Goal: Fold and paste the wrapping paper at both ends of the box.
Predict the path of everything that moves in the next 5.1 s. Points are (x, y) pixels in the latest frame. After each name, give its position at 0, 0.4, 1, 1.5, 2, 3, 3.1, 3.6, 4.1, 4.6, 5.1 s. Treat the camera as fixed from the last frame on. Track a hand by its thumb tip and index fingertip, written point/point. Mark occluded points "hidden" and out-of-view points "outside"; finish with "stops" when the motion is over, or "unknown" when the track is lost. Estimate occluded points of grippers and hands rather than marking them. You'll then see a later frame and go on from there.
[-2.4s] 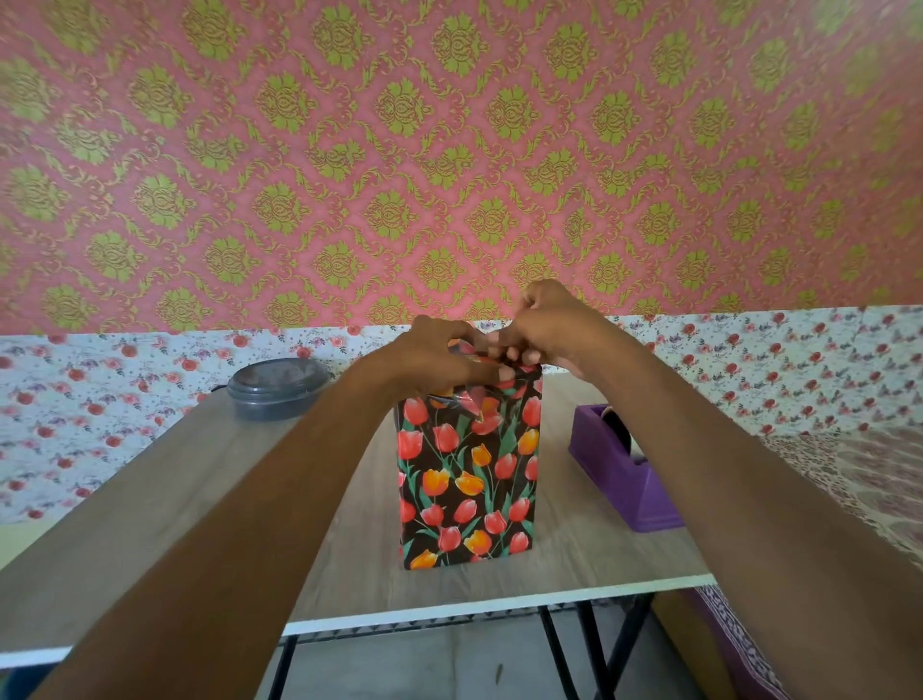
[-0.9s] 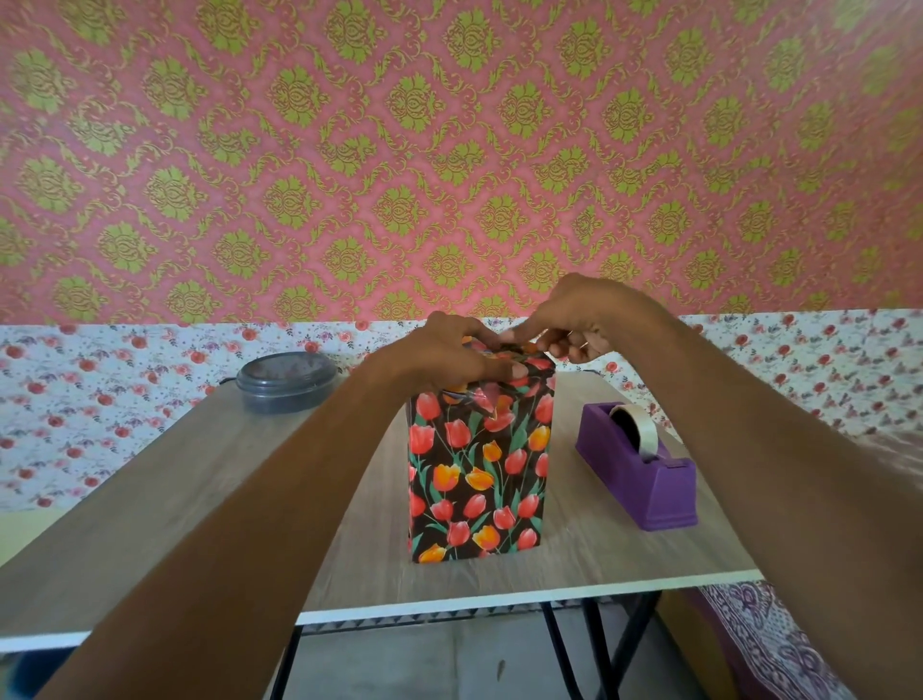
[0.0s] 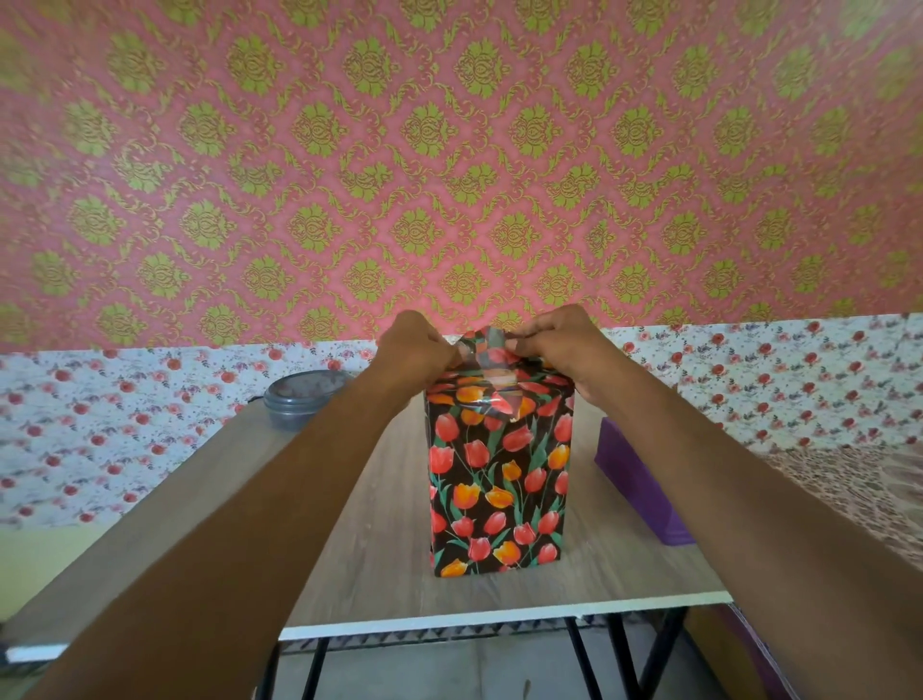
left hand: (461, 352)/(445, 367) (465, 332)/(460, 334) (464, 323)/(467, 334) (453, 343)/(454, 337) (447, 349)/(462, 346) (461, 307)/(460, 336) (464, 307)/(463, 331) (463, 320)/(462, 327) (453, 336)/(454, 325) (455, 331)/(456, 323) (448, 334)/(458, 330)
right hand: (504, 344)/(509, 340) (515, 340)/(516, 330) (515, 333)/(522, 336) (522, 338)/(528, 331) (541, 346)/(524, 346) (520, 321)/(521, 327) (523, 318)/(525, 327) (531, 341)/(530, 331) (523, 342)/(530, 330) (520, 338)/(524, 330) (525, 341)/(523, 334)

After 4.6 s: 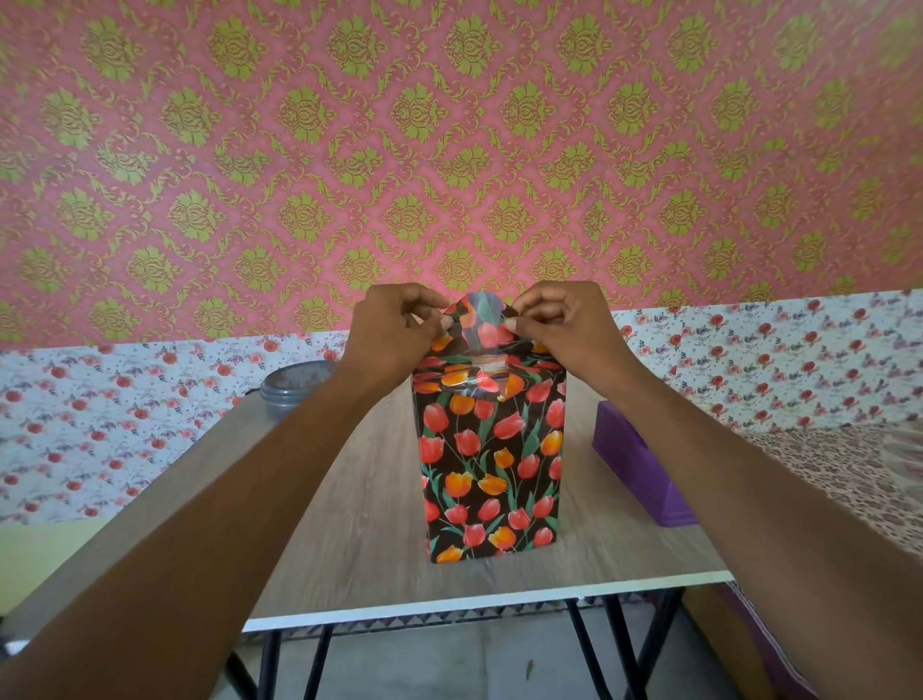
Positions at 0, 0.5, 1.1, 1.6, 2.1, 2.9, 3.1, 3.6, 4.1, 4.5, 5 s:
left hand: (444, 317)/(445, 308) (436, 320)/(446, 316) (436, 332)/(458, 329) (441, 332)/(451, 314) (443, 346)/(455, 341) (445, 357)/(451, 358) (443, 352)/(459, 346) (464, 401)/(464, 373) (447, 343)/(456, 362) (472, 326)/(480, 349) (463, 353)/(461, 356)
right hand: (510, 323)/(515, 314) (516, 325)/(513, 318) (524, 328)/(510, 323) (515, 331)/(510, 320) (516, 341)/(503, 325) (527, 360)/(504, 354) (525, 357)/(506, 357) (549, 356)/(513, 344) (541, 380)/(522, 350) (537, 386)/(524, 351) (534, 388)/(525, 351)

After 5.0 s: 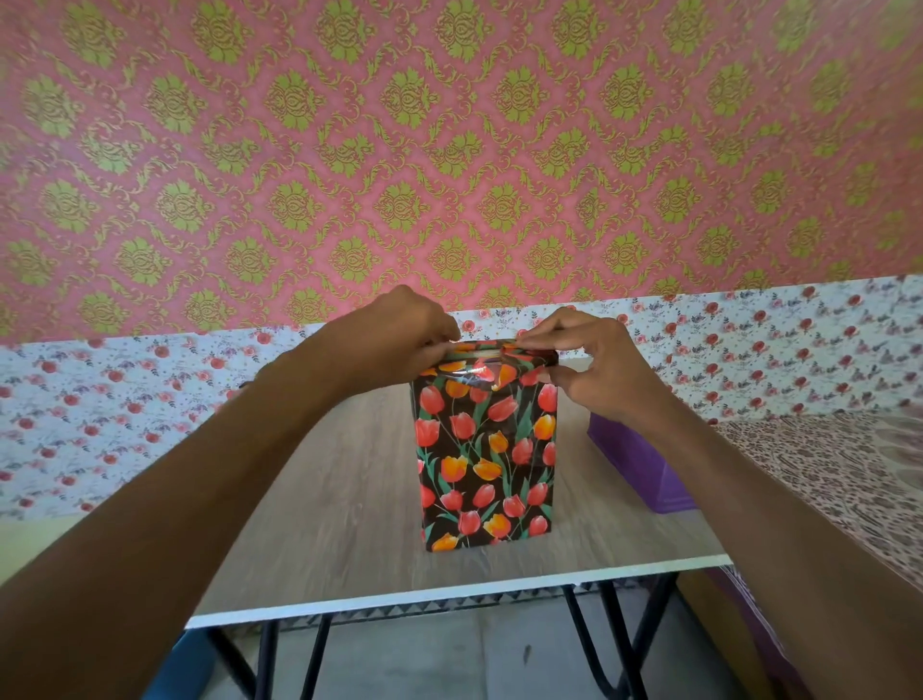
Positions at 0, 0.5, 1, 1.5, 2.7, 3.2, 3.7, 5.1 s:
left hand: (455, 341)/(454, 344) (444, 333)/(454, 328) (449, 339)/(448, 338) (437, 339)/(450, 334) (476, 324)/(483, 358) (455, 323)/(486, 345) stops
right hand: (528, 376)/(518, 339) (532, 376)/(520, 338) (531, 374)/(519, 338) (533, 374)/(519, 338) (578, 369)/(577, 331) (632, 433)/(669, 454) (649, 428)/(663, 447) (685, 486)/(685, 485)

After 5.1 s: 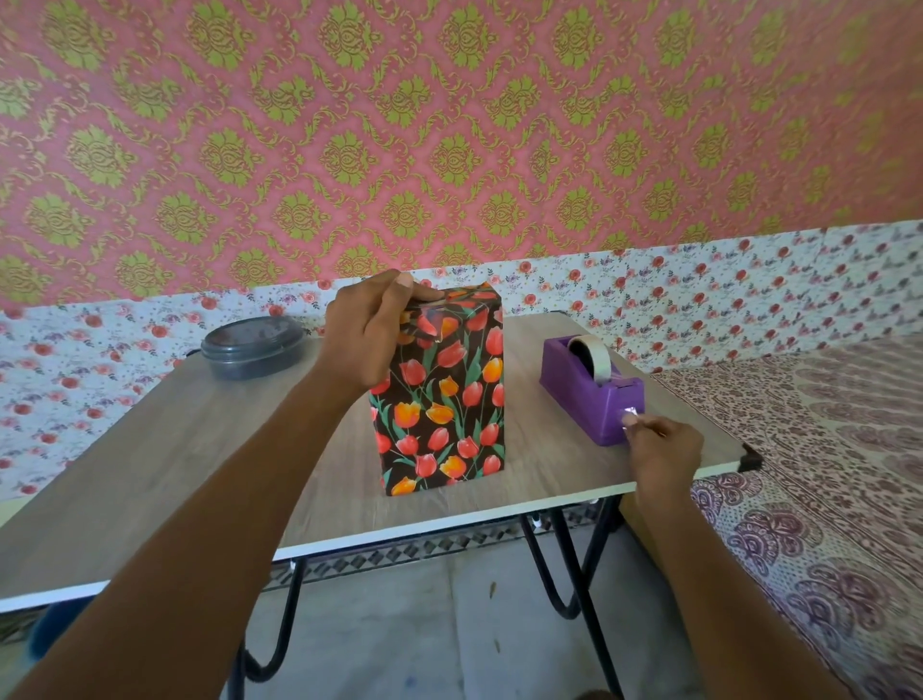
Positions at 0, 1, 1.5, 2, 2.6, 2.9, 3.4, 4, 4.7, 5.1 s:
piece of clear tape: (629, 417) (455, 285) (447, 301) hidden hidden hidden hidden hidden hidden hidden
left hand: (399, 271)/(434, 290) (399, 271)/(422, 307) (402, 275)/(415, 313) (397, 277)/(421, 312) stops
right hand: (624, 420)/(625, 420) (469, 287)/(484, 272) (460, 297)/(470, 295) (474, 306)/(495, 307) (443, 294)/(474, 294) (527, 308)/(542, 312) (593, 370)/(615, 391) (597, 375)/(608, 385) (615, 383)/(627, 376) (618, 420)/(627, 404)

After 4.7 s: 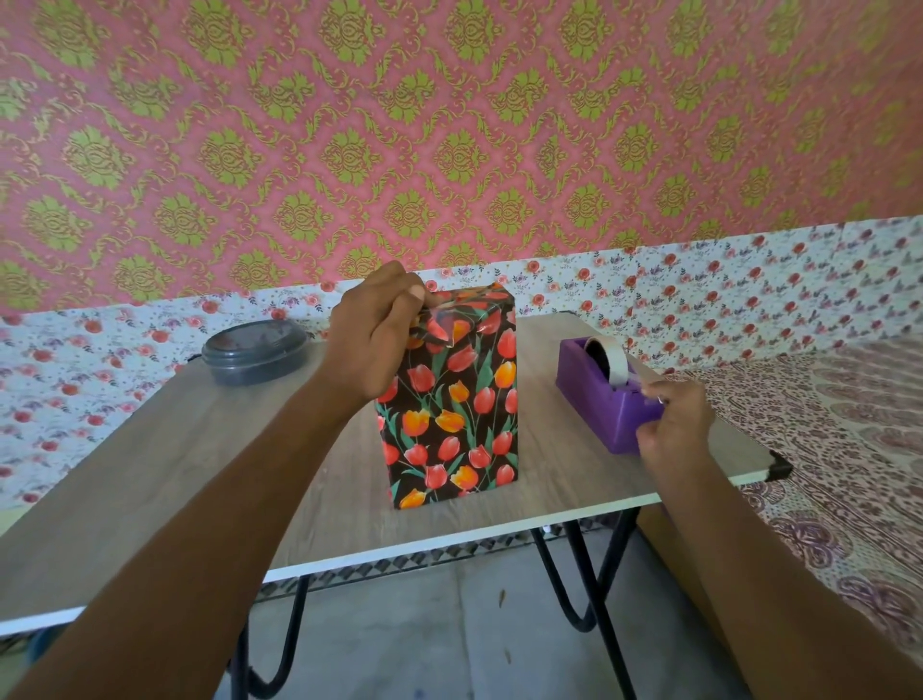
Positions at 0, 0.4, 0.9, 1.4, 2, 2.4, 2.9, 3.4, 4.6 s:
piece of clear tape: hidden (641, 422) (595, 377) (466, 248) (414, 292) (404, 303) (408, 305) hidden hidden
left hand: (410, 282)/(435, 309) (407, 283)/(434, 309) (413, 284)/(433, 316) (384, 272)/(388, 270) (378, 293)/(367, 278) (389, 337)/(365, 284) (395, 343)/(375, 289) (411, 329)/(405, 301) (404, 257)/(389, 259)
right hand: (634, 387)/(647, 380) (637, 427)/(646, 409) (595, 374)/(589, 369) (461, 229)/(455, 200) (421, 285)/(439, 263) (412, 302)/(430, 296) (402, 307)/(443, 296) (444, 290)/(467, 278) (471, 264)/(476, 254)

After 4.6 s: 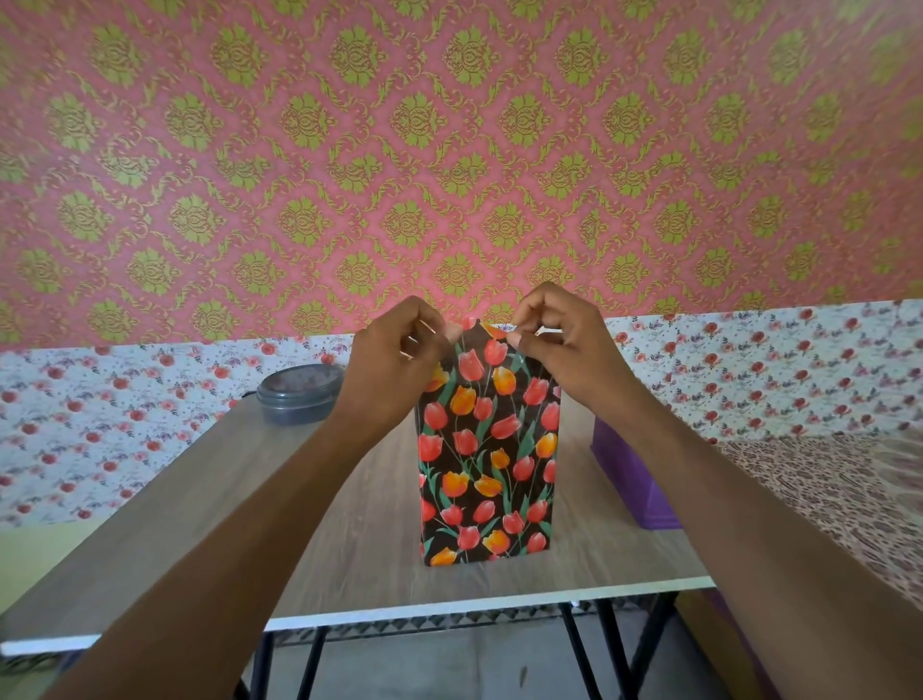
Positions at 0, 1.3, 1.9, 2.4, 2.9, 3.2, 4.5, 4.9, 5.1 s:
left hand: (456, 330)/(442, 330) (439, 332)/(442, 348) (464, 341)/(453, 357) (468, 351)/(452, 351) (450, 348)/(451, 353) (491, 360)/(491, 368) (518, 380)/(498, 360) stops
right hand: (514, 337)/(520, 329) (513, 342)/(513, 346) (511, 351)/(511, 363) (501, 364)/(534, 341) (519, 364)/(516, 352) (535, 364)/(522, 350) (645, 463)/(674, 455) (640, 456)/(664, 460) (655, 445)/(670, 456)

